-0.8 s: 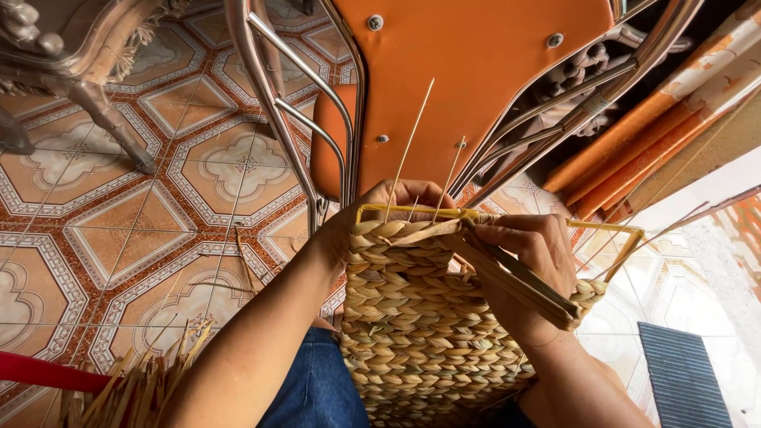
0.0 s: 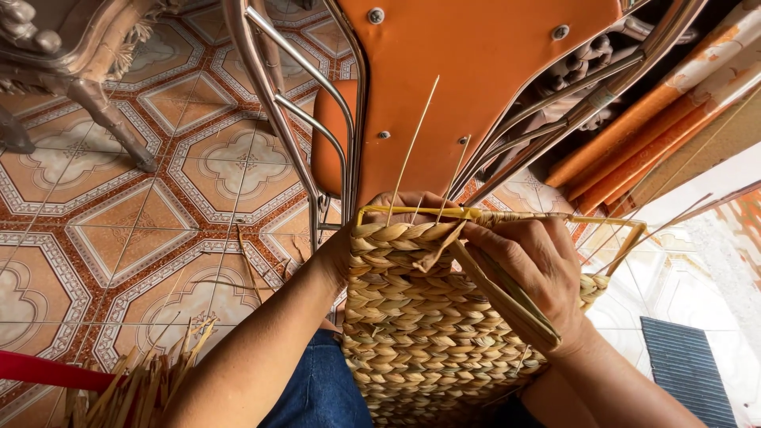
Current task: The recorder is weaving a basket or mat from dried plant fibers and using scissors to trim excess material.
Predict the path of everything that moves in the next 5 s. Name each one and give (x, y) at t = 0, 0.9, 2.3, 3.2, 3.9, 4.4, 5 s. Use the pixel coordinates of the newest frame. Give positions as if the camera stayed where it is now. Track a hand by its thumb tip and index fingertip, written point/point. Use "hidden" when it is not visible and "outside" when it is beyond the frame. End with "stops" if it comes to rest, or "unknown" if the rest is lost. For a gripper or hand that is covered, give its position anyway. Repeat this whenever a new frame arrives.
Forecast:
woven basket with yellow wire frame: (438, 321) (437, 323) (439, 319) (431, 319) (424, 323) stops
long dried fiber strand: (509, 295) (539, 326) (526, 349) (533, 312) (527, 313) (509, 311) (521, 316)
left hand: (384, 208)/(445, 204) (431, 217)/(457, 219) (419, 216)/(450, 216) (365, 301)/(391, 296) (409, 224)/(448, 216) (420, 219)/(458, 217) (445, 206)/(468, 222)
right hand: (465, 254)/(473, 224) (503, 257)/(506, 242) (502, 269)/(523, 252) (484, 243)/(496, 240) (471, 241)/(490, 240) (458, 246)/(478, 243) (468, 258)/(497, 245)

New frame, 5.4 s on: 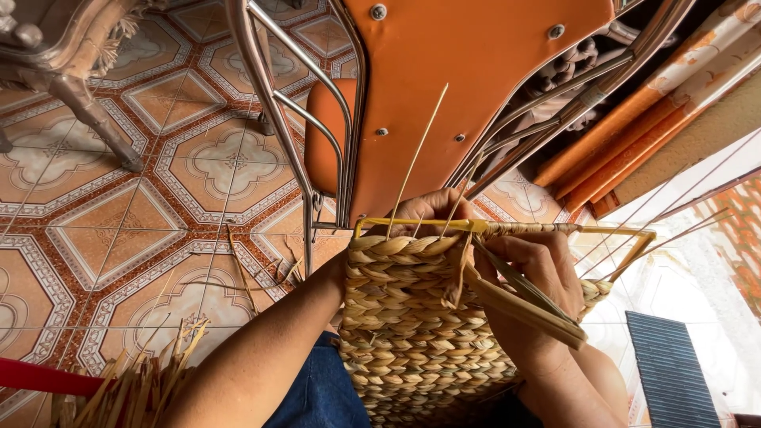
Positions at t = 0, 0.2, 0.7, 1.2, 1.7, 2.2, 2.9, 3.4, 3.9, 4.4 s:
woven basket with yellow wire frame: (432, 326) (432, 324) (437, 324) (440, 327) (440, 326) (444, 322) (448, 320) (450, 322) (448, 325) (457, 326)
long dried fiber strand: (531, 307) (507, 288) (503, 289) (468, 235) (471, 238) (450, 205) hidden hidden hidden hidden
left hand: (448, 207)/(464, 221) (453, 208)/(462, 215) (449, 216)/(472, 210) (417, 162)/(420, 164) (440, 222)/(447, 174) (435, 193)/(426, 194) (436, 209)/(445, 199) (430, 217)/(449, 203) (420, 222)/(450, 229) (399, 236)/(439, 216)
right hand: (471, 249)/(501, 242) (470, 249)/(495, 237) (472, 249)/(496, 240) (472, 251)/(496, 243) (493, 248)/(497, 241) (486, 237)/(498, 239) (484, 232)/(480, 227) (502, 244)/(497, 237) (506, 255)/(503, 244) (505, 266)/(503, 256)

